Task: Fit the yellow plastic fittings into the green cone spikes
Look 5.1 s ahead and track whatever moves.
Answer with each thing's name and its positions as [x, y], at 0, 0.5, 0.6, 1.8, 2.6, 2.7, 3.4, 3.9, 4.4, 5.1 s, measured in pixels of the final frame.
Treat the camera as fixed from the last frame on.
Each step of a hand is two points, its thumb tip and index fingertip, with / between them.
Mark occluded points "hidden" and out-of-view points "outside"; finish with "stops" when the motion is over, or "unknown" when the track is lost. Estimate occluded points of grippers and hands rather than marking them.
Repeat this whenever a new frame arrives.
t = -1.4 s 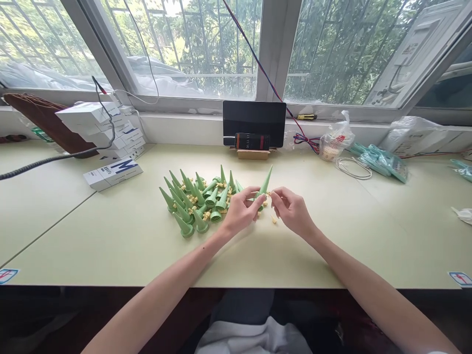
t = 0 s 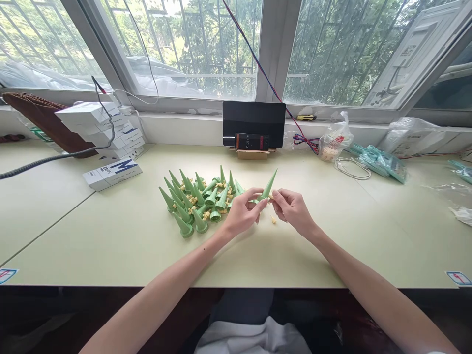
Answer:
green cone spike: [268, 188] [265, 191] [263, 195] [266, 215] [266, 215] [266, 215] [266, 215] [266, 215] [268, 212] [269, 214]
small yellow plastic fitting: [271, 200] [271, 201] [268, 204] hidden [270, 201] [271, 201] [274, 197] [275, 197] [277, 192] [278, 191]
left hand: [270, 201]/[268, 194] [269, 201]/[265, 192] [268, 201]/[263, 191] [265, 207]/[262, 216] [269, 205]/[272, 202] [268, 204]/[271, 203] [267, 204]/[271, 206] [268, 204]/[265, 213] [271, 216]/[264, 220] [273, 223]/[273, 214]
right hand: [275, 191]/[276, 206] [272, 193]/[278, 210] [270, 198]/[277, 213] [279, 207]/[281, 210] [273, 197]/[273, 205] [274, 196]/[273, 203] [278, 192]/[274, 201] [277, 192]/[274, 200] [279, 188]/[278, 194] [281, 188]/[278, 192]

